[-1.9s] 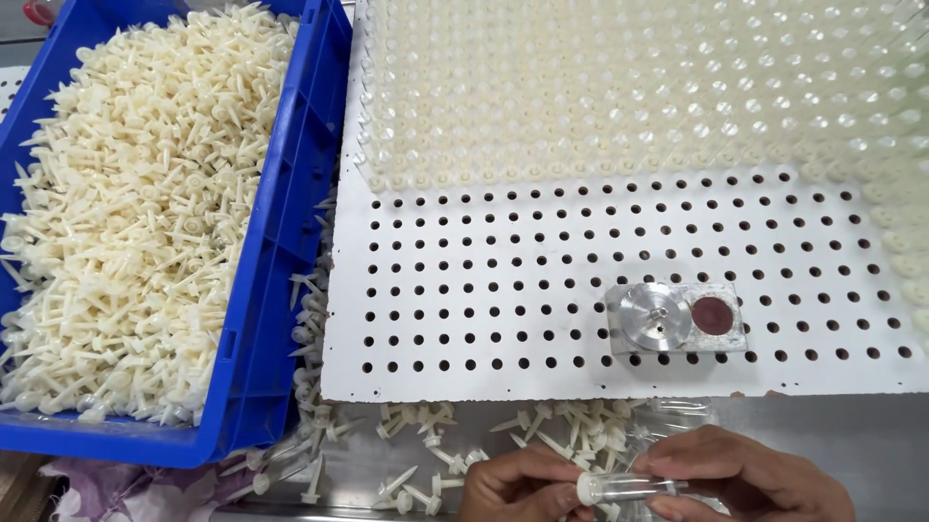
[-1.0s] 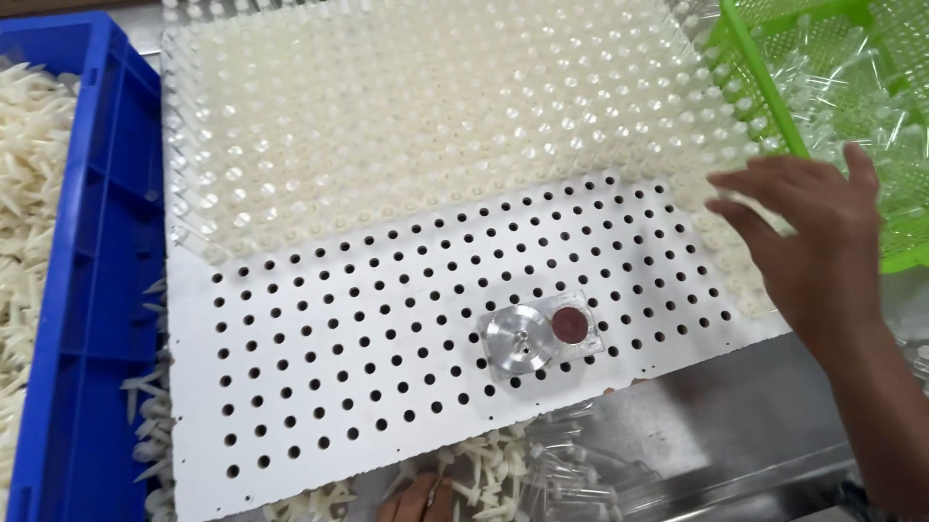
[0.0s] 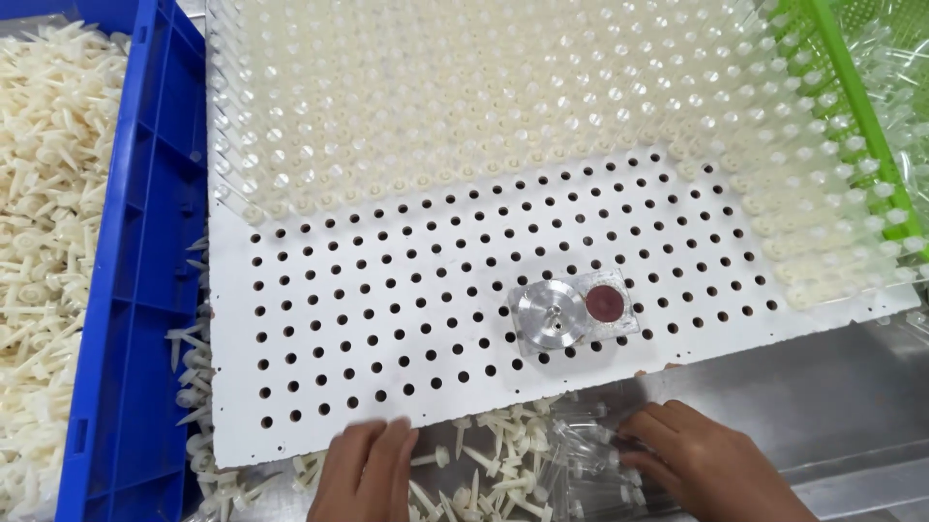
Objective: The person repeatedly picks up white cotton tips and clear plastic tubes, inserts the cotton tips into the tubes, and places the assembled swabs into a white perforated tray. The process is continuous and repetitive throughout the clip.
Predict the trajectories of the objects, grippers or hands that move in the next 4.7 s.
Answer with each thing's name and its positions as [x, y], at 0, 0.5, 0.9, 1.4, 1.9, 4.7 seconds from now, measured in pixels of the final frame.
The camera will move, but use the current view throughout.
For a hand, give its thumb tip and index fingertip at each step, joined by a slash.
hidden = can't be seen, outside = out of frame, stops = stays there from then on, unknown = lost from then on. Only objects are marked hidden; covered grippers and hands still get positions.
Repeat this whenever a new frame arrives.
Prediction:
clear plastic tube: [610, 439] [661, 329] [579, 294] [598, 371] [538, 462] [728, 139]
white pointed tip: hidden [397, 416] [398, 412] [495, 459] [511, 474] [720, 170]
left hand: [409, 442]/[402, 423] [402, 422]/[399, 403] [406, 415]/[400, 400] [472, 461]/[474, 449] [494, 495]/[492, 471] unknown
right hand: [628, 462]/[629, 431] [694, 355]/[694, 319] [627, 317]/[619, 279] [635, 387]/[627, 352] [583, 453]/[585, 433] [734, 147]/[749, 134]

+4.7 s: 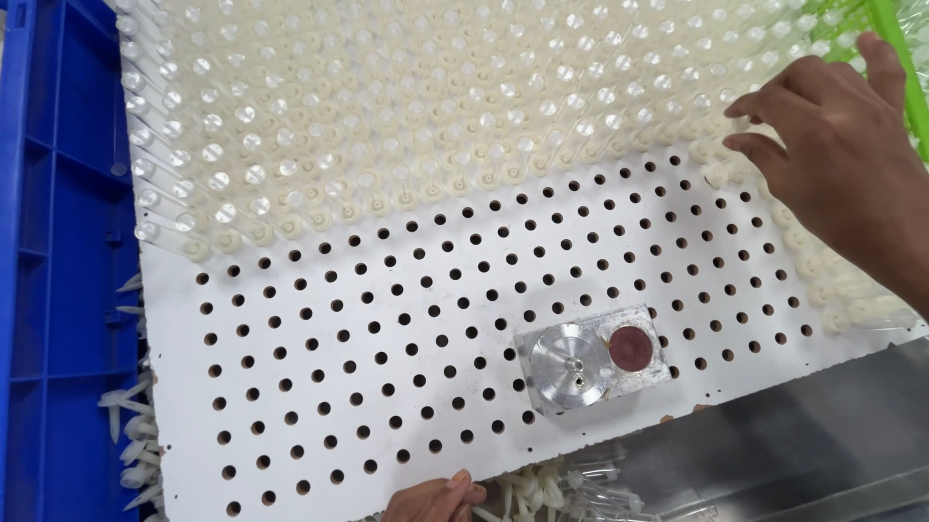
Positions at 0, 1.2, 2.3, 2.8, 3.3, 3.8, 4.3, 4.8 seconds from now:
clear plastic tube: [734, 139] outside outside [749, 450] outside outside stops
white pointed tip: [716, 170] outside outside outside [467, 510] [458, 502] [463, 513] [483, 517]
right hand: [732, 144]/[750, 129] outside/[601, 502] [617, 477]/[579, 460] [727, 440]/[721, 413] [878, 461]/[865, 432] outside/[701, 489] [665, 363]/[660, 327] [655, 351]/[664, 320]

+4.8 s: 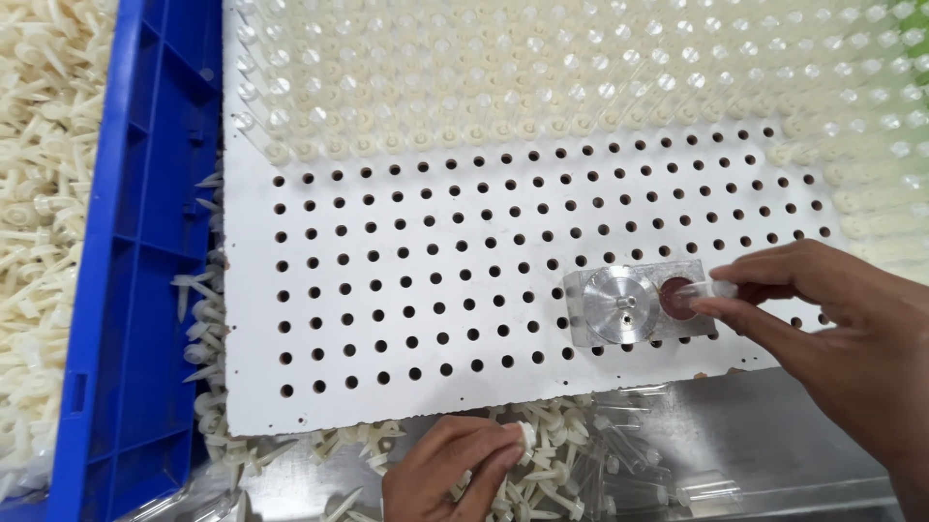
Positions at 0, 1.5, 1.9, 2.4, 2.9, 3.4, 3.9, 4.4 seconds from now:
white pointed tip: [524, 435] [827, 148] hidden hidden hidden hidden hidden hidden
clear plastic tube: [704, 293] [859, 131] hidden hidden hidden hidden hidden hidden
clear plastic tube: hidden hidden hidden [624, 446] [716, 327] [694, 292] [622, 428] [596, 439]
left hand: [513, 453]/[514, 433] [491, 459]/[487, 435] [477, 449]/[485, 424] [489, 457]/[496, 421] [471, 413]/[469, 392] [480, 399]/[476, 381] [518, 456]/[526, 442] [549, 473]/[543, 456]
right hand: [717, 298]/[730, 271] [877, 141]/[896, 116] [867, 149]/[894, 118] [625, 469]/[624, 419] [754, 344]/[758, 302] [709, 301]/[710, 264] [663, 436]/[656, 410] [623, 428]/[621, 420]

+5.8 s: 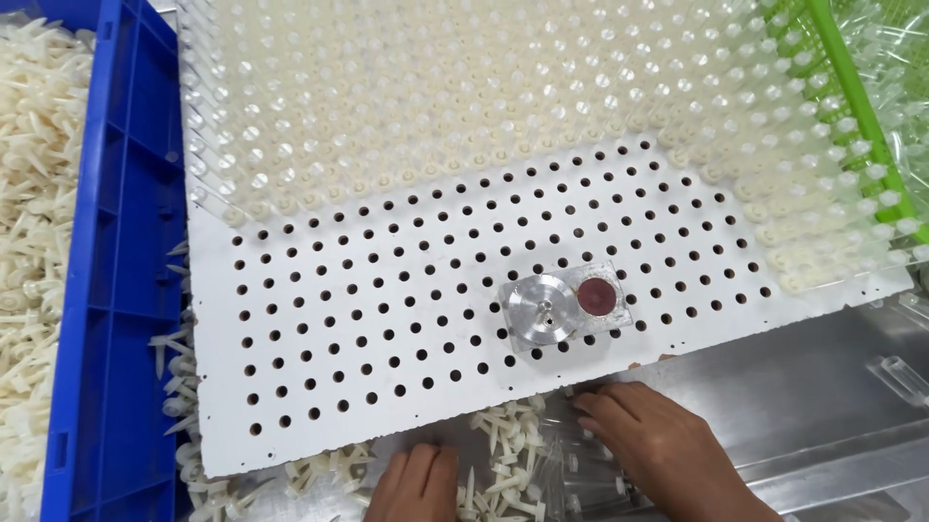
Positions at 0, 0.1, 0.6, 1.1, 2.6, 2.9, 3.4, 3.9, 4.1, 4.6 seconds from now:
clear plastic tube: hidden [581, 423] [575, 431] [629, 426] [537, 467] [552, 457] [759, 206] hidden hidden hidden
white pointed tip: hidden [451, 449] [456, 445] hidden [494, 483] [511, 476] [730, 208] hidden hidden hidden
left hand: [446, 479]/[452, 454] [447, 476]/[451, 453] [458, 475]/[454, 449] [446, 474]/[446, 444] [481, 487]/[488, 468] [506, 492]/[501, 484] [541, 496]/[531, 481] outside/[399, 498] outside/[431, 515] [454, 482]/[444, 443]
right hand: [592, 431]/[589, 399] [597, 432]/[591, 401] [575, 443]/[581, 413] [645, 437]/[632, 413] [568, 471]/[563, 440] [572, 447]/[573, 437] [766, 215]/[782, 200] [682, 330]/[681, 292] [604, 430]/[605, 405] [678, 338]/[676, 308]

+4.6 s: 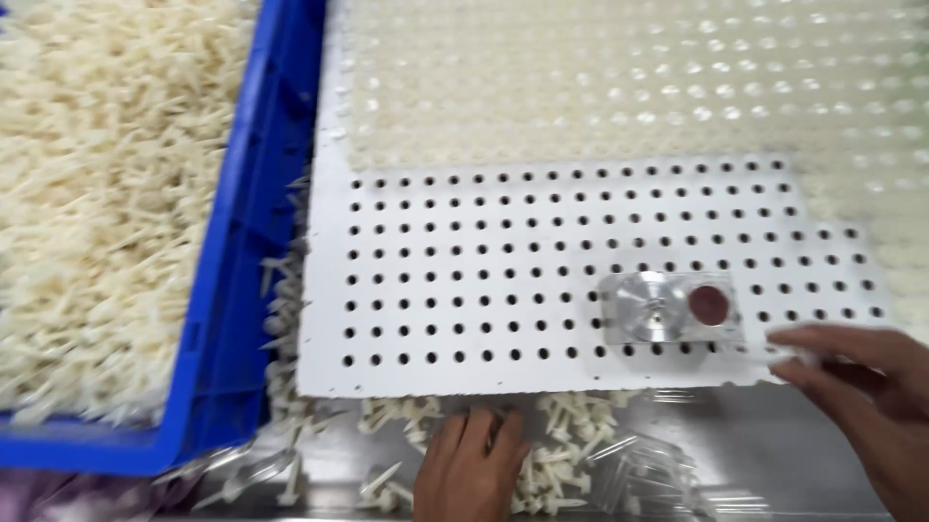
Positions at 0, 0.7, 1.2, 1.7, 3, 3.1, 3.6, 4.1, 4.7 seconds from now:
clear plastic tube: [762, 354] [738, 296] [714, 399] [634, 468] hidden hidden hidden hidden hidden
white pointed tip: hidden hidden [574, 465] [595, 475] hidden hidden hidden hidden hidden
clear plastic tube: hidden hidden hidden hidden hidden hidden [736, 408] [799, 343] [729, 309]
left hand: [519, 456]/[516, 417] [509, 444]/[511, 411] [554, 463]/[559, 452] [577, 485]/[575, 473] [470, 436]/[476, 413] [477, 437]/[478, 406] [501, 436]/[498, 418] [515, 453]/[514, 433] [507, 440]/[509, 423]
right hand: [791, 370]/[794, 339] [750, 306]/[752, 270] [742, 402]/[744, 374] [658, 469]/[666, 451] [736, 456]/[721, 414] [715, 460]/[705, 411] [735, 450]/[743, 379] [812, 355]/[821, 318] [749, 325]/[748, 281]

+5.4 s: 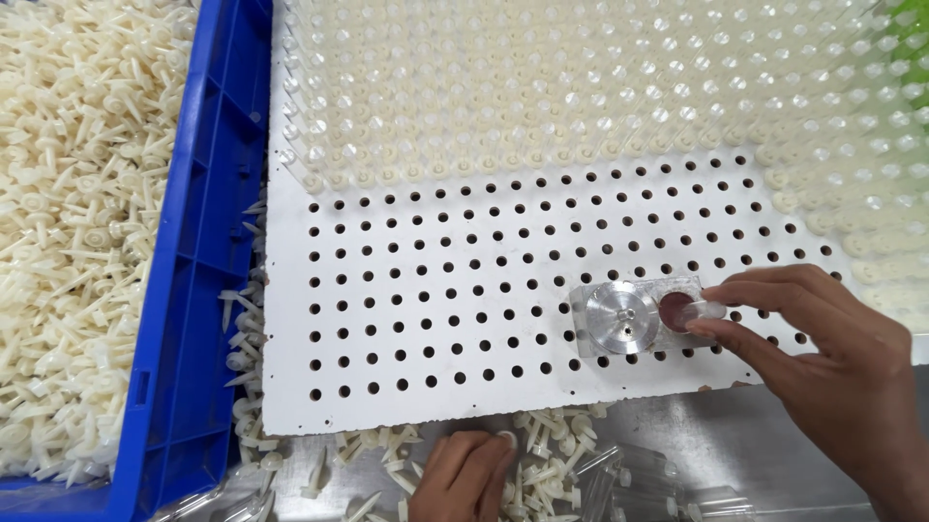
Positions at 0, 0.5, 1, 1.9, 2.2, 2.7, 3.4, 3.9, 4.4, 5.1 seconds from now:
clear plastic tube: [698, 310] [615, 474] [620, 462] hidden hidden hidden hidden hidden hidden hidden
white pointed tip: [505, 439] [569, 487] [594, 476] hidden hidden hidden hidden hidden hidden hidden
clear plastic tube: hidden hidden hidden hidden hidden [684, 454] [596, 465] hidden hidden [696, 398]
handful of white pointed tips: hidden hidden hidden hidden hidden hidden hidden hidden [49, 399] [62, 347]
left hand: [507, 459]/[506, 445] [548, 484]/[556, 475] [581, 490]/[581, 473] [521, 481]/[539, 458] [557, 518]/[574, 465] outside/[303, 485] [371, 503]/[352, 464] outside/[213, 516] [83, 471]/[52, 338] [89, 347]/[90, 327]
right hand: [711, 324]/[720, 288] [647, 483]/[644, 449] [651, 451]/[648, 452] [857, 412]/[858, 365] outside/[664, 465] [693, 510]/[677, 453] [623, 517]/[594, 478] unknown

